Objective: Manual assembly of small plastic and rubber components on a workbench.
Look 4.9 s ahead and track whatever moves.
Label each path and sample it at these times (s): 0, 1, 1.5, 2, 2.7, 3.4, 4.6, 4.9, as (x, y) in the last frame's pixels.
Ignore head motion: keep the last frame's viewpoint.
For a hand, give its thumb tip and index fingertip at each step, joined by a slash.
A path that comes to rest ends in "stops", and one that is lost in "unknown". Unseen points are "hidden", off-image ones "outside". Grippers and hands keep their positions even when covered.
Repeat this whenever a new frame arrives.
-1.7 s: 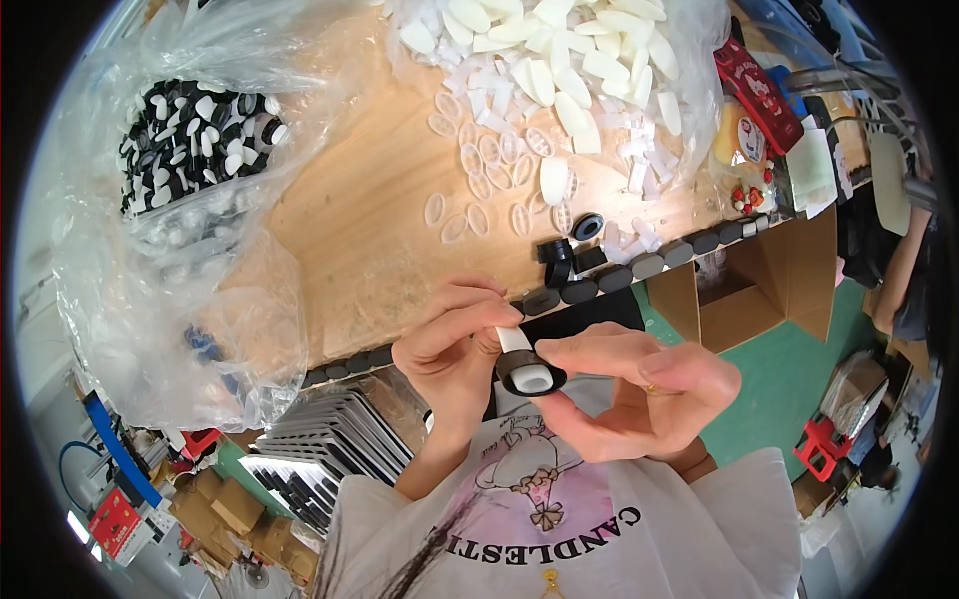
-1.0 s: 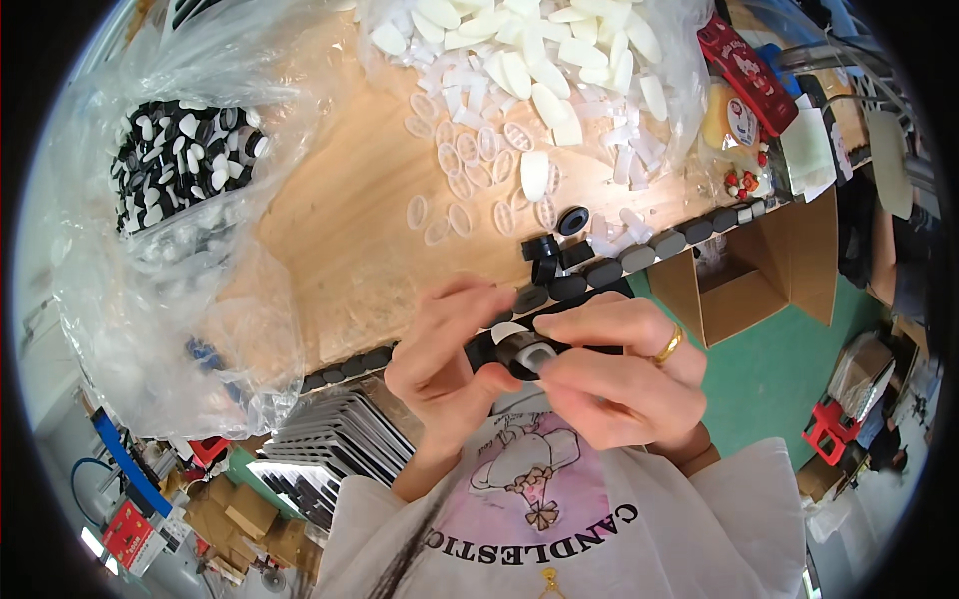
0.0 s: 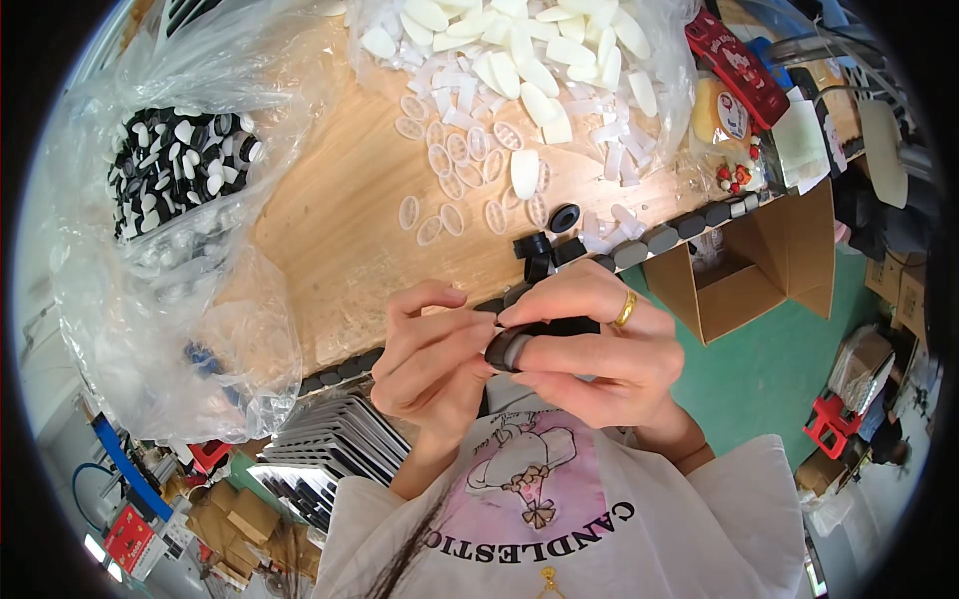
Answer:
white rubber tip: (496, 326) (522, 333) (503, 309) (534, 314) (533, 345) (515, 340) (505, 273) (497, 298)
black oval collar: (506, 350) (525, 338) (504, 311) (535, 317) (534, 343) (517, 342) (526, 299) (524, 335)
translucent plastic strip: hidden hidden hidden (585, 329) (536, 347) hidden hidden hidden
clear oval ring: hidden hidden hidden hidden hidden hidden (525, 311) (528, 353)
left hand: (510, 354)/(486, 322) (508, 338)/(497, 291) (506, 312)/(489, 278) (528, 324)/(514, 284) (513, 346)/(504, 349) (509, 338)/(498, 331) (517, 324)/(501, 287) (517, 358)/(506, 345)
right hand: (525, 367)/(522, 354) (524, 360)/(581, 325) (622, 163)/(628, 148) (612, 321)/(617, 321) (546, 380)/(532, 361) (550, 350)/(550, 317) (544, 321)/(529, 316) (531, 344)/(535, 312)

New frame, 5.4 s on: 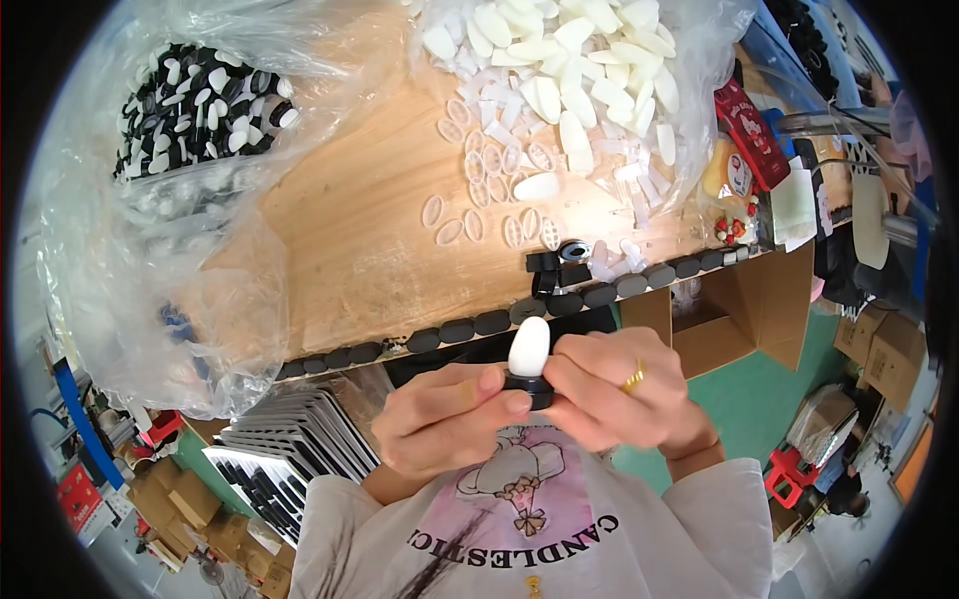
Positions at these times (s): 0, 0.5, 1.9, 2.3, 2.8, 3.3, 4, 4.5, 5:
white rubber tip: (529, 346) (253, 189) hidden hidden hidden hidden hidden hidden hidden
black oval collar: (527, 389) (262, 221) hidden hidden hidden hidden hidden hidden hidden
white rubber tip: (536, 187) (536, 187) (483, 254) (477, 271) (553, 294) (633, 257) (580, 304) (558, 319) (567, 307)
black oval collar: (574, 250) (574, 250) (574, 250) (574, 250) (574, 250) (565, 230) (537, 301) (515, 312) (541, 319)
left hand: (506, 397)/(508, 393) (223, 249)/(223, 223) (465, 239)/(491, 225) (456, 271)/(478, 249) (543, 300)/(539, 260) (561, 246)/(562, 217) (531, 321)/(509, 287) (507, 324)/(492, 299) (530, 333)/(505, 315)
right hand: (544, 386)/(547, 364) (581, 232)/(587, 191) (645, 189)/(649, 184) (622, 207)/(633, 192) (567, 302)/(567, 274) (637, 264)/(650, 254) (584, 320)/(608, 314) (573, 338)/(592, 331) (550, 343)/(590, 297)

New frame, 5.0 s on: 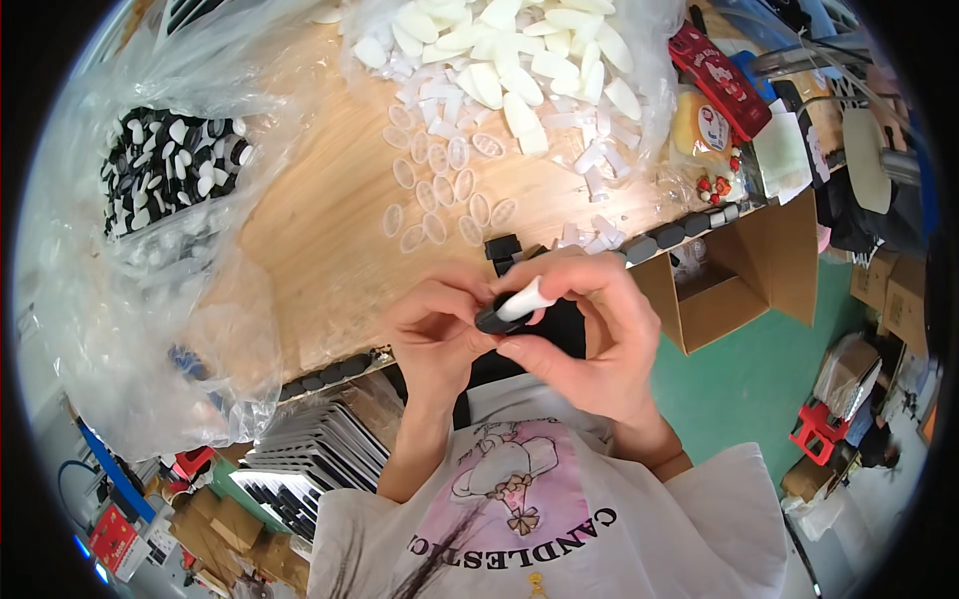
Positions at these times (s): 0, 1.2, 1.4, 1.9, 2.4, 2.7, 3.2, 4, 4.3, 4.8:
white rubber tip: (523, 301) (503, 338) (504, 326) (490, 332) (466, 322) (477, 344) (481, 335) (499, 309) (502, 302) (482, 313)
black oval collar: (501, 316) (469, 330) (464, 320) (481, 332) (464, 345) (475, 341) (483, 333) (499, 306) (508, 309) (470, 316)
left hand: (493, 332)/(468, 316) (497, 340)/(475, 309) (492, 335)/(469, 312) (477, 323)/(468, 315) (448, 314)/(450, 298) (458, 321)/(465, 295) (460, 320)/(469, 285) (472, 312)/(480, 271) (487, 323)/(492, 290) (466, 328)/(457, 289)
right hand: (515, 340)/(545, 288) (508, 347)/(512, 335) (514, 343)/(510, 321) (510, 346)/(522, 329) (506, 359)/(524, 319) (501, 356)/(489, 319) (504, 348)/(492, 309) (515, 323)/(513, 308) (528, 326)/(517, 317) (597, 188)/(608, 173)

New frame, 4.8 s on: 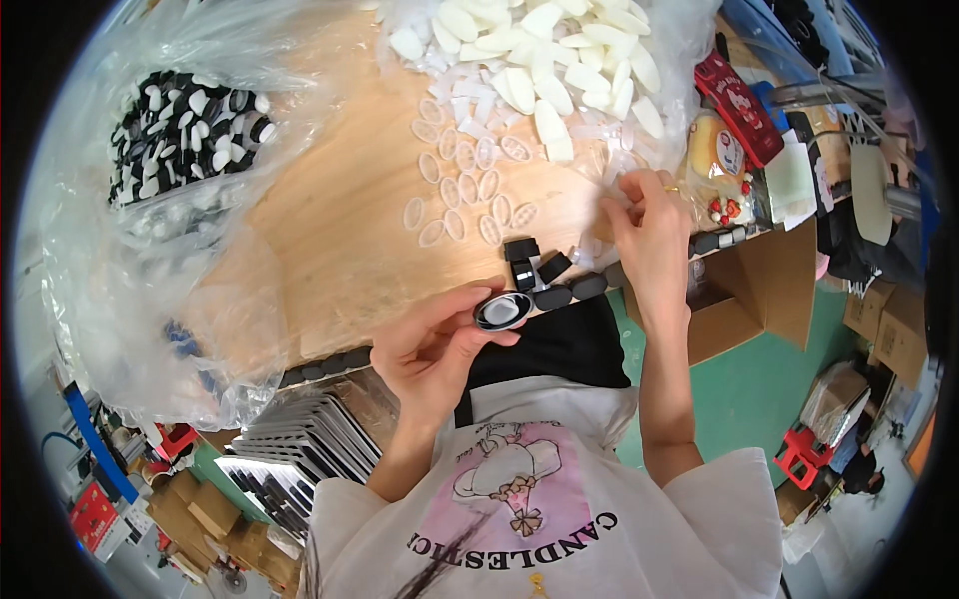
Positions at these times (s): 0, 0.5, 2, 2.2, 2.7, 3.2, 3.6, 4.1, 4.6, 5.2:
white rubber tip: (502, 311) (490, 333) (528, 350) (530, 345) (535, 363) (525, 352) (522, 354) (501, 352) (482, 308) (488, 289)
black oval collar: (503, 311) (490, 333) (536, 356) (533, 346) (537, 366) (525, 355) (520, 354) (502, 353) (484, 309) (505, 328)
translucent plastic strip: hidden (604, 243) (572, 288) (576, 337) (551, 361) (530, 352) hidden hidden hidden hidden
clear oval ring: (523, 216) (523, 216) (523, 216) (523, 216) (523, 216) (523, 216) (523, 216) (523, 216) (531, 216) (507, 349)
left hand: (485, 326)/(478, 286) (475, 351)/(464, 303) (512, 363)/(518, 317) (515, 358)/(507, 314) (522, 380)/(518, 325) (508, 364)/(512, 320) (499, 362)/(507, 325) (502, 365)/(492, 325) (479, 322)/(467, 287) (490, 346)/(488, 314)
right hand: (615, 201)/(627, 187) (611, 265)/(607, 251) (565, 355)/(568, 321) (606, 342)/(601, 330) (560, 383)/(562, 371) (547, 362)/(545, 350) (515, 404)/(522, 374) (532, 397)/(525, 346) (538, 242)/(519, 223) (514, 366)/(514, 356)

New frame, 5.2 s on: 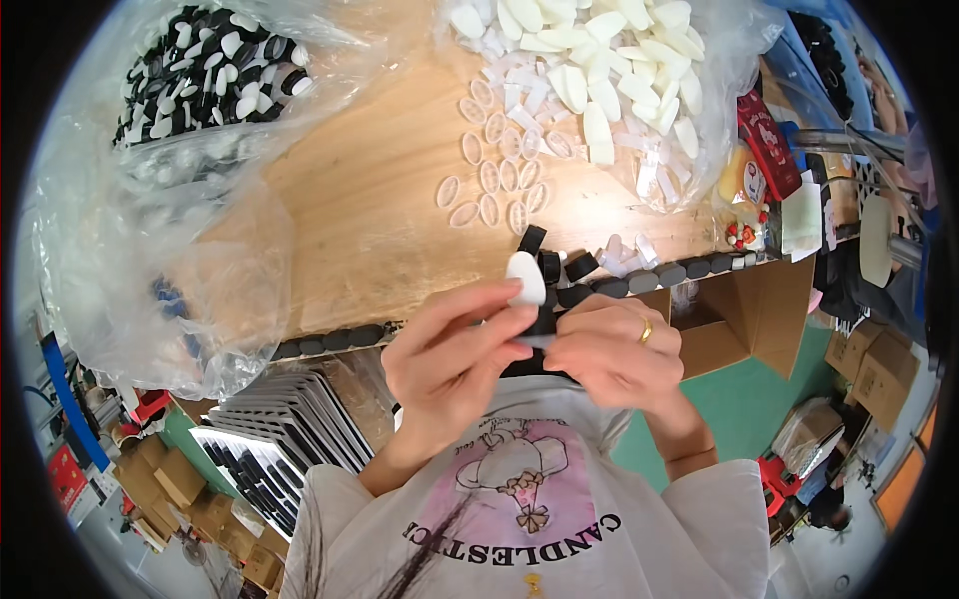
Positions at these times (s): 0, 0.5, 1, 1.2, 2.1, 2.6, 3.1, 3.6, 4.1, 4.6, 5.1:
white rubber tip: (524, 279) (526, 329) (236, 99) hidden hidden hidden hidden hidden hidden hidden hidden
black oval collar: (538, 320) (526, 378) (227, 135) hidden hidden hidden hidden hidden hidden hidden hidden
white rubber tip: (596, 127) (596, 127) (596, 127) (596, 127) (598, 201) (572, 272) (630, 230) (561, 321) (543, 317) (548, 294) (571, 263)
black oval collar: (532, 240) (532, 240) (532, 240) (532, 240) hidden hidden (527, 244) (504, 304) (508, 316) (510, 306) (545, 280)
left hand: (518, 337)/(525, 304) (510, 370)/(513, 367) (241, 167)/(214, 145) (322, 117)/(318, 62) (577, 213)/(586, 181) (546, 282)/(561, 238) (523, 266)/(529, 225) (518, 328)/(488, 272) (527, 343)/(483, 293) (535, 338)/(482, 290) (532, 299)/(515, 274)
right hand: (541, 360)/(547, 349) (530, 387)/(551, 356) (628, 182)/(646, 135) (613, 160)/(629, 135) (614, 217)/(633, 191) (588, 292)/(603, 271) (636, 241)/(648, 228) (567, 334)/(593, 328) (544, 338)/(566, 320) (545, 316)/(563, 297) (557, 296)/(571, 254)

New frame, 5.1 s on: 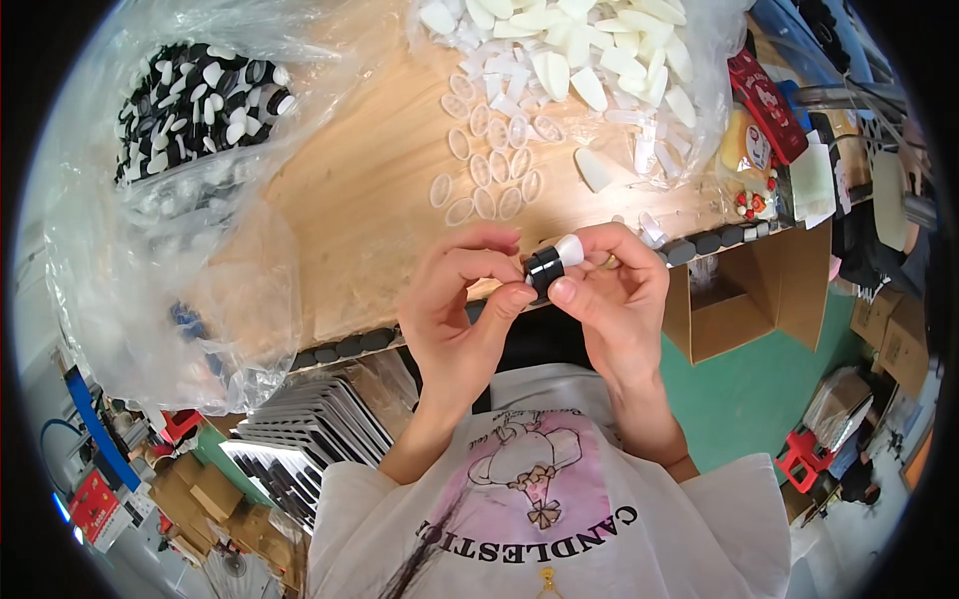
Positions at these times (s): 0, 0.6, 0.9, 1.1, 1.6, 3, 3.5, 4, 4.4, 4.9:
white rubber tip: (568, 250) (571, 270) (554, 281) (549, 301) (538, 296) (511, 302) (500, 319) (520, 258) (530, 301) (520, 295)
black oval collar: (544, 270) (542, 277) (538, 286) (545, 301) (534, 297) (519, 308) (511, 340) (530, 302) (537, 301) (546, 332)
translucent plastic strip: hidden hidden hidden hidden hidden hidden hidden hidden (644, 141) (573, 338)
left hand: (532, 290)/(512, 266) (532, 294)/(517, 277) (529, 294)/(518, 271) (524, 291)/(515, 282) (529, 316)/(516, 268) (516, 314)/(495, 277) (486, 302)/(494, 282) (521, 316)/(515, 274) (523, 315)/(508, 276) (537, 349)/(521, 302)
right hand: (556, 285)/(568, 241) (554, 299)/(617, 208) (542, 309)/(623, 214) (540, 319)/(632, 244) (545, 311)/(563, 287) (546, 318)/(540, 307) (548, 344)/(538, 334) (551, 312)/(553, 298) (644, 147)/(649, 133) (568, 354)/(587, 357)

